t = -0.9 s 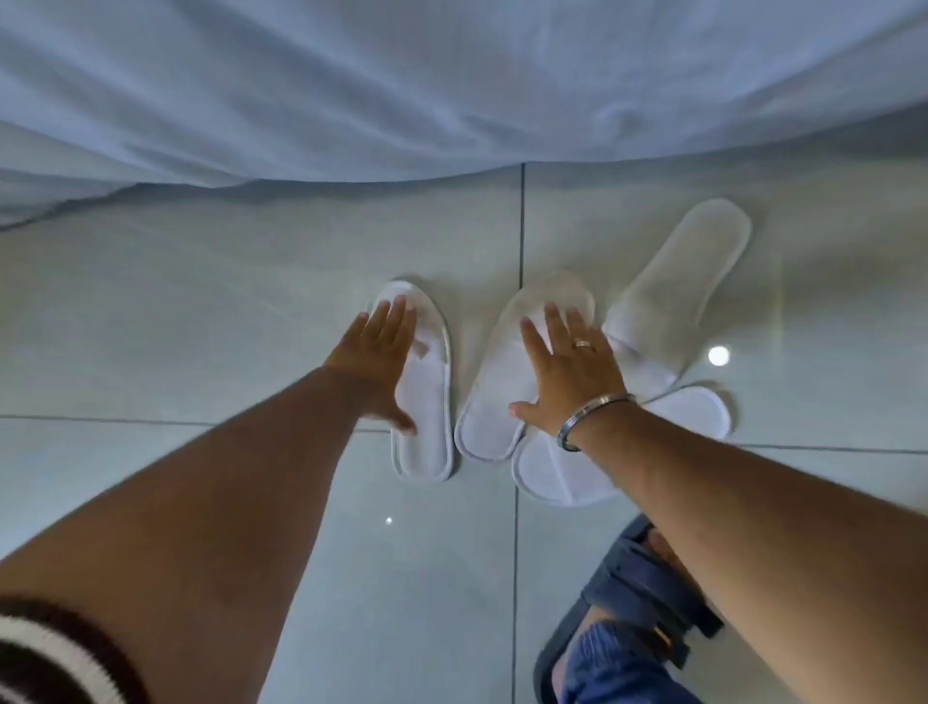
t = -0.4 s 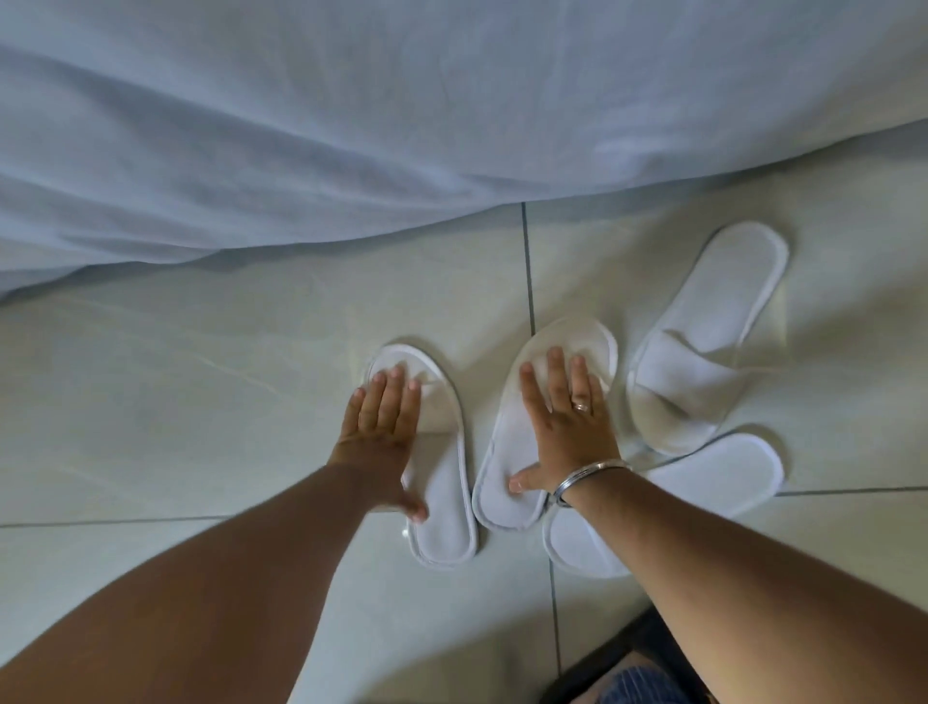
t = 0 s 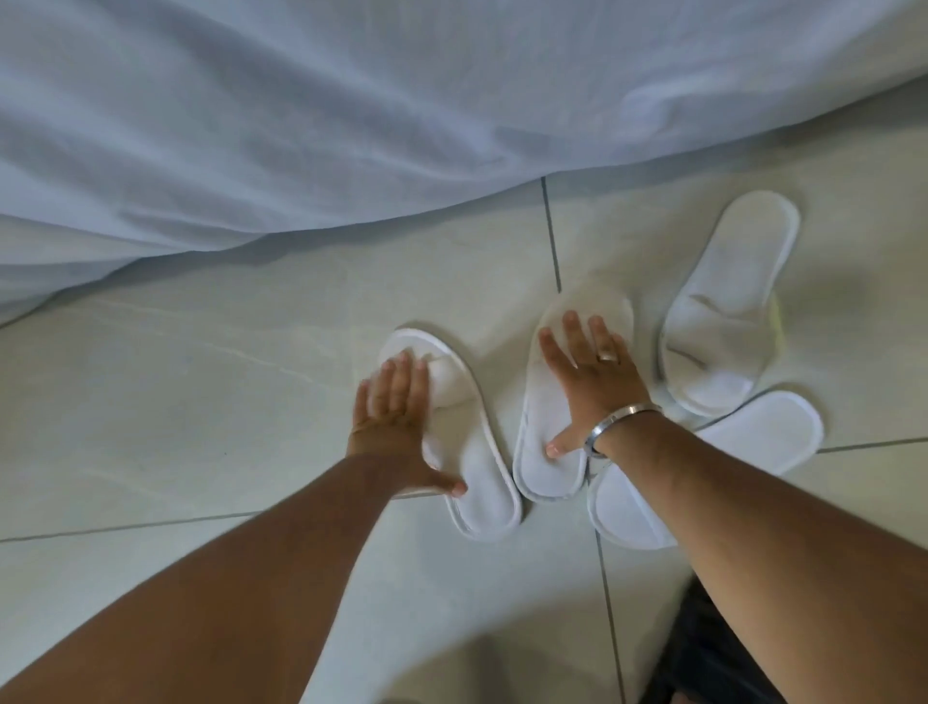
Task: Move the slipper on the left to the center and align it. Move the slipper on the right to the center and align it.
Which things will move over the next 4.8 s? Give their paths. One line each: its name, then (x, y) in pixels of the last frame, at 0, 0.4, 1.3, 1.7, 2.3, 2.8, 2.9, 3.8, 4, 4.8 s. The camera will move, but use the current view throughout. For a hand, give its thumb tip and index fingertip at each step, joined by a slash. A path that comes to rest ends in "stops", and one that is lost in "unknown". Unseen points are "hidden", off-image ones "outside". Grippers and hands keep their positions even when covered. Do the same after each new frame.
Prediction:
white slipper: (455, 433) (339, 364) (299, 386) (338, 422) (325, 420) (327, 417) (327, 416) (307, 385) (303, 391) (296, 394)
white slipper: (567, 395) (507, 397) (498, 388) (497, 388) (478, 306) (457, 342) (447, 377) (379, 384) (370, 391) (355, 391)
left hand: (462, 477)/(392, 359) (354, 409)/(303, 439) (333, 448)/(298, 391) (361, 507)/(341, 435) (353, 497)/(318, 392) (356, 499)/(321, 392) (358, 503)/(320, 395) (329, 478)/(293, 366) (321, 483)/(288, 371) (311, 491)/(281, 375)
right hand: (550, 455)/(548, 329) (478, 456)/(495, 339) (460, 444)/(488, 331) (463, 445)/(489, 333) (469, 374)/(521, 329) (458, 453)/(472, 394) (460, 477)/(464, 419) (379, 478)/(367, 409) (373, 488)/(361, 419) (355, 483)/(342, 414)

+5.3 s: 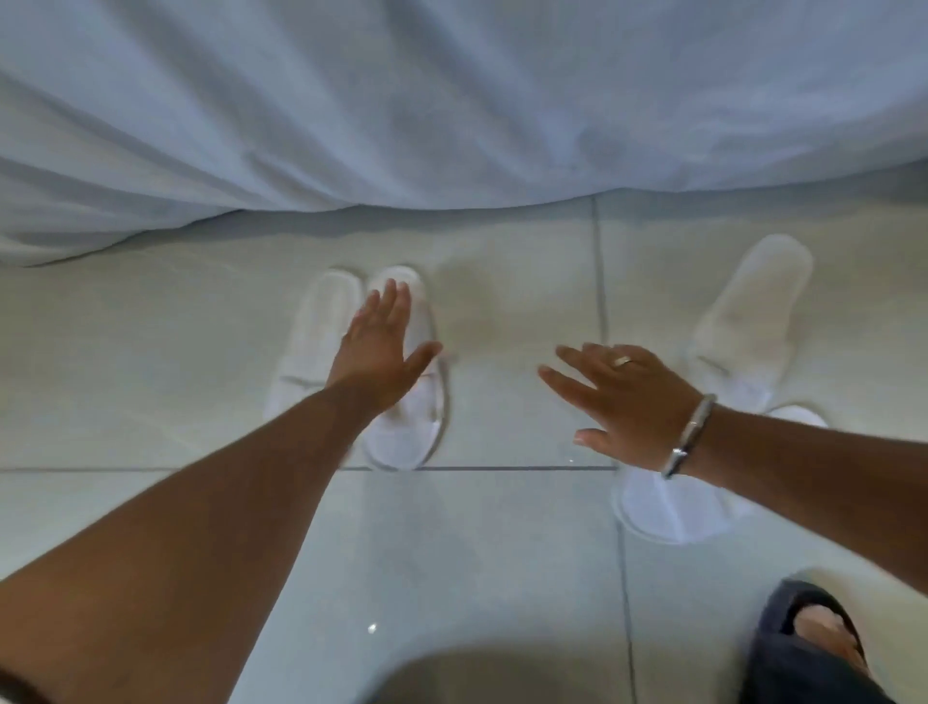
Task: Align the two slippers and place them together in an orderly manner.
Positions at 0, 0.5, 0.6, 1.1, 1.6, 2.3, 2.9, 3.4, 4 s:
white slipper: (313, 363) (313, 363) (313, 363) (313, 363) (313, 363) (313, 363) (313, 363) (313, 363) (362, 356)
white slipper: (403, 369) (403, 369) (403, 369) (403, 369) (403, 369) (403, 369) (403, 369) (403, 369) (429, 361)
white slipper: (750, 322) (865, 321) (868, 318) (882, 309) outside outside outside (927, 338) hidden
white slipper: (703, 486) (703, 486) (741, 484) (864, 392) outside outside outside outside hidden
left hand: (441, 344)/(400, 283) (786, 361)/(793, 310) (783, 371)/(789, 318) (795, 381)/(779, 318) (878, 433)/(840, 360) (895, 450)/(859, 370) (907, 447)/(877, 362) (498, 402)/(473, 339) (351, 422)/(344, 370)
right hand: (586, 446)/(555, 371) (812, 500)/(825, 456) (824, 469)/(839, 436) (864, 402)/(892, 349) outside outside/(925, 381) outside (667, 438)/(640, 366) (440, 429)/(424, 378)

